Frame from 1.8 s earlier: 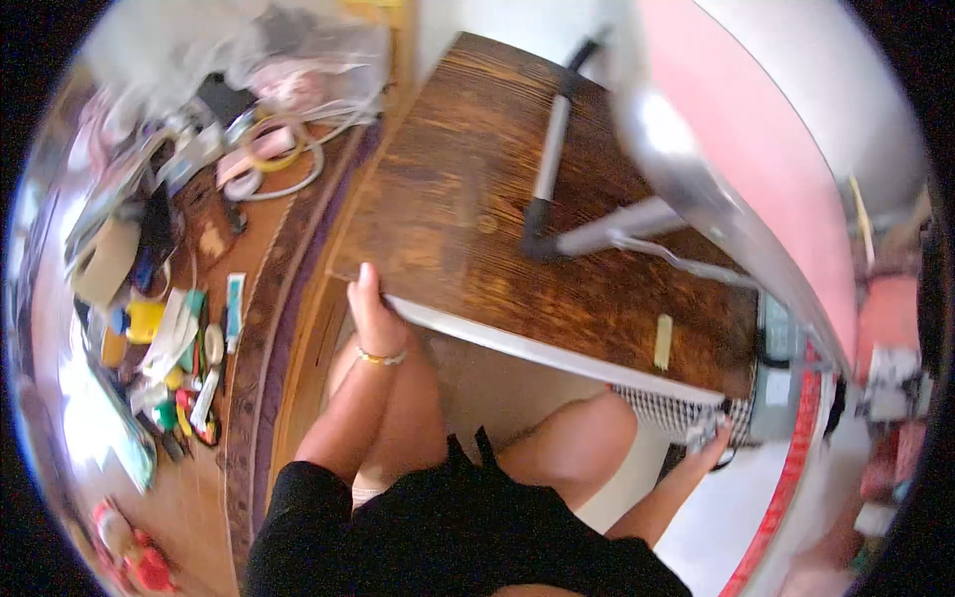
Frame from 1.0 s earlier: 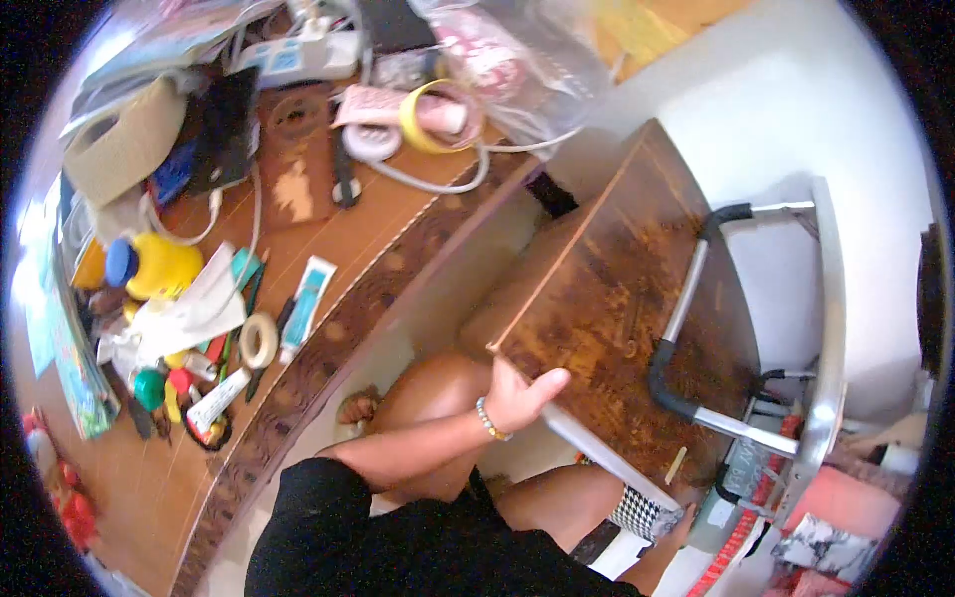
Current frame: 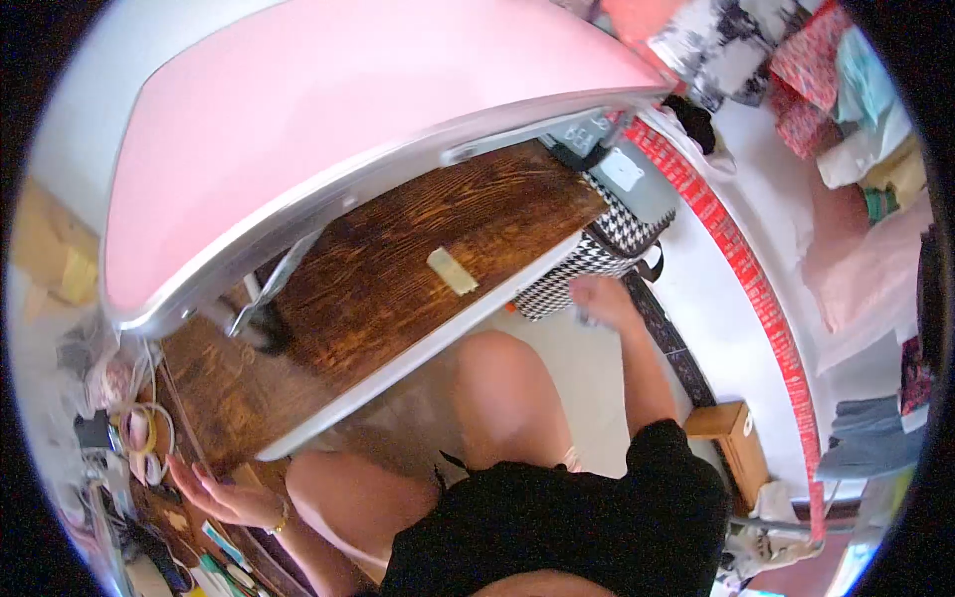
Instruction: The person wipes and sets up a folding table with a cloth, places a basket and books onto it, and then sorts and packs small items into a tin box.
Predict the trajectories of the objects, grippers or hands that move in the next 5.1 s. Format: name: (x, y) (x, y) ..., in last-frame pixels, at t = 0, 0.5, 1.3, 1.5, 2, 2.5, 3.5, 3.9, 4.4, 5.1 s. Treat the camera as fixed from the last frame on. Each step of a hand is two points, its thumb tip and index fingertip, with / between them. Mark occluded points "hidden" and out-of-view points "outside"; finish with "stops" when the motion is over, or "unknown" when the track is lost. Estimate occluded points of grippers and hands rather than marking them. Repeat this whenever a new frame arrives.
crumpled white cloth: (585, 310) (592, 237) (498, 258) stops
cream plastic basket: (152, 595) (152, 595) (152, 595) (152, 595) (152, 595) (152, 595) (152, 595) (149, 591) (171, 592) (133, 589)
blue and white eye mask packet: hidden hidden hidden hidden hidden hidden hidden (127, 585) (151, 587) hidden
left hand: (200, 477)/(170, 463) (316, 394)/(274, 362) (438, 333)/(427, 295) (338, 335)/(258, 351) (243, 399)/(198, 383) (296, 572)/(251, 575) unknown
right hand: (578, 289)/(578, 290) (611, 235)/(614, 219) (675, 131)/(699, 113) (652, 100)/(675, 91) (692, 128)/(691, 112) (334, 407)/(341, 388) unknown

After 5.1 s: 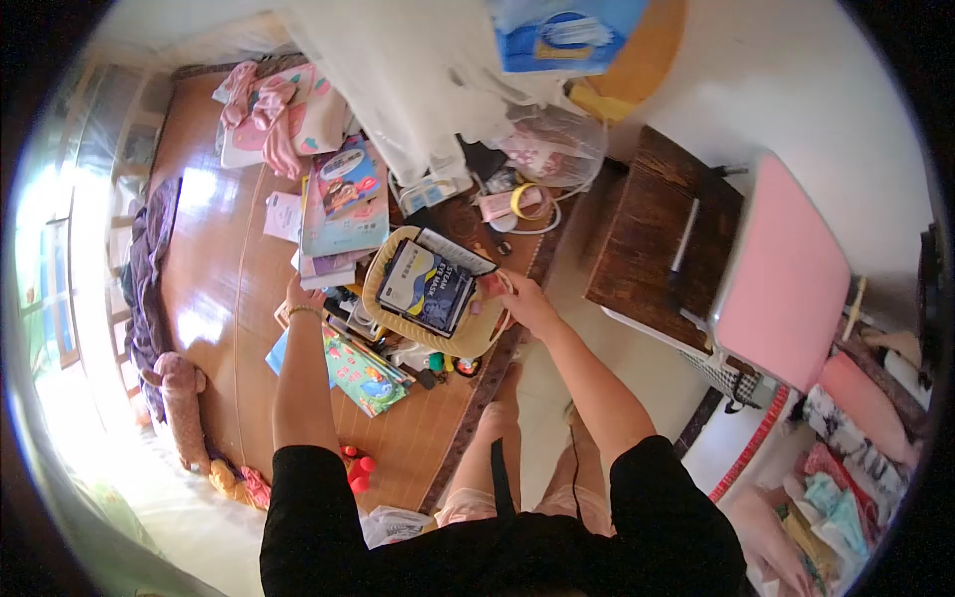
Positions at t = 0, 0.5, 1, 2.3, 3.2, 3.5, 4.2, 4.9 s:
cream plastic basket: (434, 291) (610, 324) (780, 385) (816, 355) (814, 328) (826, 339) (851, 301) (849, 283)
small cartoon-cover book: (346, 179) (429, 205) hidden hidden hidden hidden hidden hidden
blue and white eye mask packet: (427, 287) (618, 322) (796, 388) (826, 360) (847, 339) (837, 337) (856, 305) (849, 282)
left hand: (296, 269)/(305, 270) (573, 328)/(570, 265) (775, 375)/(784, 334) (816, 348)/(817, 321) (812, 331)/(809, 306) (822, 337)/(821, 309) (841, 293)/(834, 273) (839, 272)/(833, 254)
right hand: (505, 296)/(492, 275) (678, 337)/(688, 305) (819, 385)/(826, 376) (841, 350)/(845, 351) (848, 350)/(857, 337) (826, 355)/(834, 342) (851, 344)/(861, 333) (846, 313)/(849, 308)

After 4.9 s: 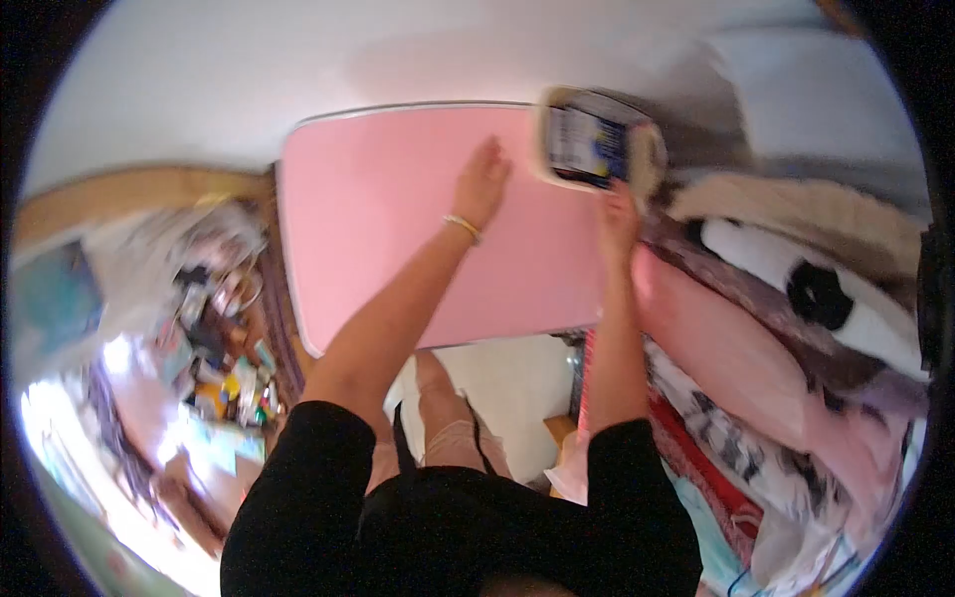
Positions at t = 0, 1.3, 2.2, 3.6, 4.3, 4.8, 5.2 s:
pink reading textbook: hidden (173, 344) (172, 339) (211, 363) (384, 303) (421, 272) (453, 300)
spiral-bound poem booklet: hidden hidden hidden (218, 429) (521, 350) (459, 321) (483, 359)
purple and white workbook: hidden (186, 380) (182, 367) hidden (394, 417) (421, 405) hidden
blue and white eye mask packet: (588, 146) hidden hidden hidden (607, 157) stops
left hand: (506, 159)/(495, 138) (164, 370)/(160, 375) (146, 331)/(154, 337) (191, 413)/(200, 395) (346, 336)/(357, 307) (407, 327)/(391, 301) (387, 384)/(371, 354)
right hand: (599, 195)/(613, 183) (233, 389)/(235, 385) (252, 387)/(255, 385) (234, 427)/(231, 400) (563, 336)/(555, 312) (479, 305)/(505, 275) (494, 341)/(507, 282)

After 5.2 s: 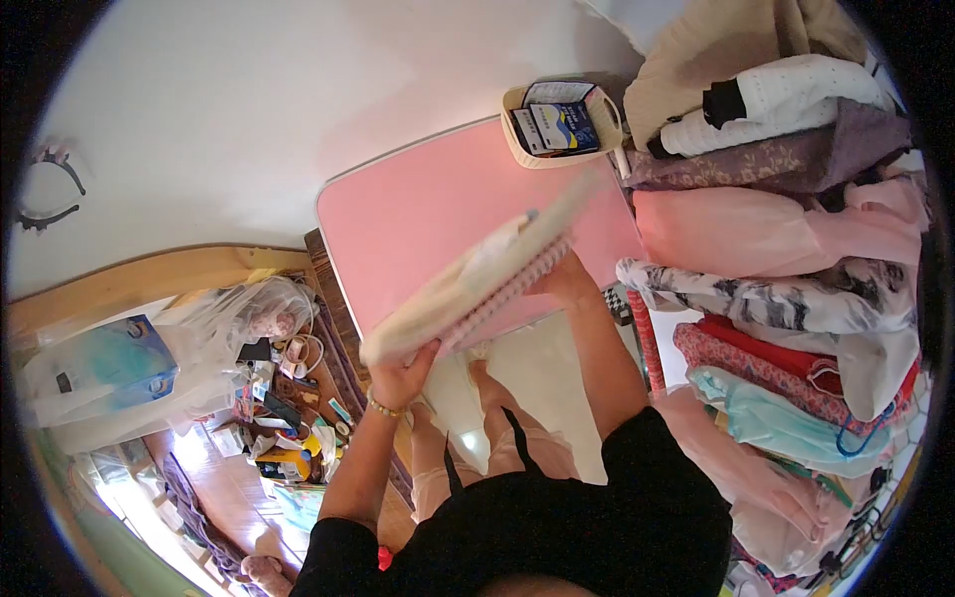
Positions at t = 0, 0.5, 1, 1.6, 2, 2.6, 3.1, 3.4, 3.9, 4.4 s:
pink reading textbook: (477, 269) (436, 234) (468, 245) (308, 316) (385, 295) (381, 300) stops
spiral-bound poem booklet: (507, 291) (466, 279) (502, 287) (511, 291) (530, 273) stops
long white wrapper: hidden hidden hidden (453, 218) (453, 218) (471, 161) (554, 117) stops
white printed sachet with dark edges: hidden hidden hidden (452, 263) (452, 263) (452, 263) (436, 243) (561, 108) (548, 91) (557, 95)
left hand: (439, 343)/(420, 319) (418, 305)/(411, 297) (444, 287)/(432, 267) (298, 345)/(287, 326) (354, 326)/(348, 312) (349, 333)/(345, 319) (346, 334)/(349, 322) (349, 334)/(349, 321) (348, 334)/(350, 321) (343, 334)/(343, 319)
right hand: (516, 283)/(513, 239) (490, 278)/(496, 240) (519, 275)/(520, 254) (532, 273)/(524, 260) (558, 253)/(568, 232) (502, 152)/(496, 143) (452, 248)/(449, 215) (575, 113)/(595, 95) (538, 89)/(535, 83) (562, 272)/(581, 245)

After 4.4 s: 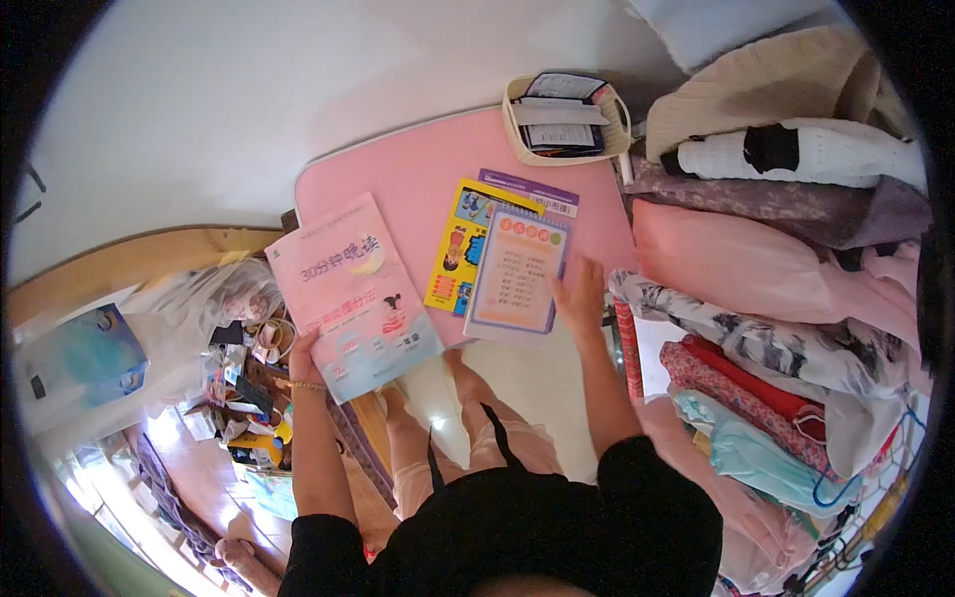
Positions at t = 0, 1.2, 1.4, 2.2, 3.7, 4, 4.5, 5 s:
pink reading textbook: (354, 297) (521, 263) (534, 277) (551, 231) stops
yellow tin box: (257, 449) (257, 449) (257, 449) (257, 449) (251, 457) (254, 467) (316, 431) (415, 404)
black hair claw clip: hidden hidden hidden hidden hidden hidden (330, 443) (420, 429)
round light blue jar: hidden hidden hidden hidden hidden hidden (332, 412) (436, 380)
white plastic insert tray: hidden hidden hidden hidden (266, 468) (267, 488) (308, 452) (393, 428)
small white carton: hidden hidden hidden hidden hidden hidden (319, 432) (411, 404)
left hand: (317, 331)/(317, 313) (474, 273)/(465, 249) (496, 275)/(493, 246) (339, 358)/(333, 338) (273, 468)/(273, 462) (273, 494)/(274, 490) (308, 463)/(311, 458) (384, 444)/(385, 446)
right hand: (553, 279)/(576, 252) (559, 294)/(554, 287) (560, 316)/(549, 314) (551, 273)/(550, 256) (325, 414)/(326, 411) (319, 420)/(320, 417) (340, 430)/(328, 422) (432, 433)/(431, 417)

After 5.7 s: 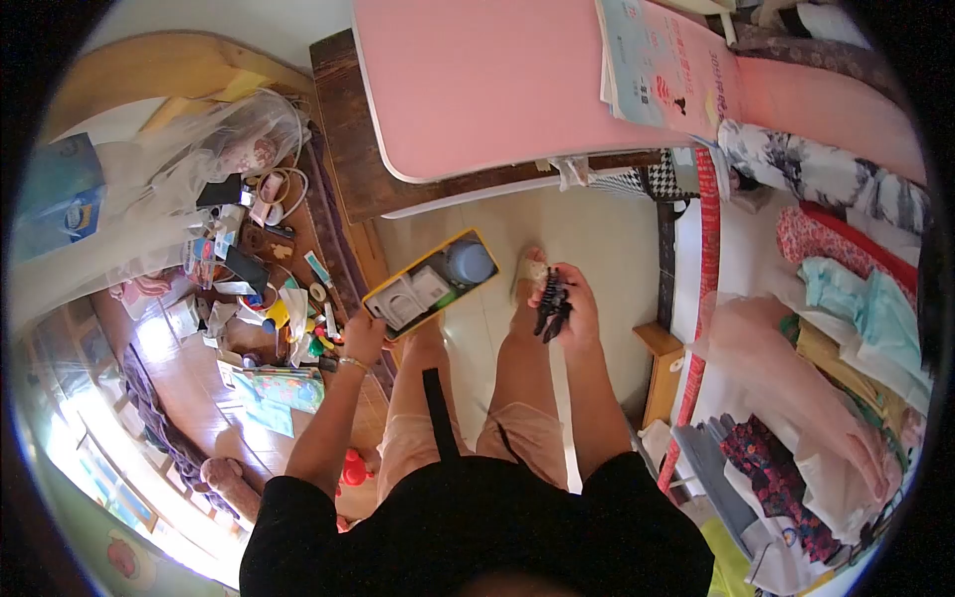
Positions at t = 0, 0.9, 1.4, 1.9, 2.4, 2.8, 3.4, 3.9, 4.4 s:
yellow tin box: (431, 284) (507, 325) (491, 311) (508, 305) (508, 305) (506, 303) (513, 308) (525, 314) (529, 313)
black hair claw clip: (554, 304) (558, 295) (531, 276) (540, 256) (540, 254) (534, 251) (546, 256) (567, 261) (586, 244)
round light blue jar: (470, 263) (525, 293) (504, 284) hidden hidden hidden hidden (510, 270) (510, 270)
white plastic insert tray: (397, 304) (486, 332) (490, 313) hidden hidden hidden hidden (500, 307) (500, 307)
small white carton: (428, 285) (503, 311) (498, 299) hidden hidden hidden hidden (511, 293) (511, 293)
small green tape roll: (445, 298) (518, 317) hidden hidden hidden hidden hidden (490, 289) (490, 289)
left hand: (381, 319)/(380, 319) (475, 349)/(477, 348) (487, 324)/(479, 314) (491, 301)/(508, 307) (484, 305)/(493, 299) (479, 299)/(499, 299) (486, 306)/(507, 303) (507, 310)/(529, 307) (514, 311)/(528, 304)
right hand: (559, 286)/(557, 274) (548, 293)/(524, 255) (521, 280)/(497, 263) (527, 268)/(527, 263) (520, 260)/(528, 263) (510, 251)/(520, 259) (521, 255)/(524, 255) (544, 256)/(548, 263) (562, 237)/(565, 235)

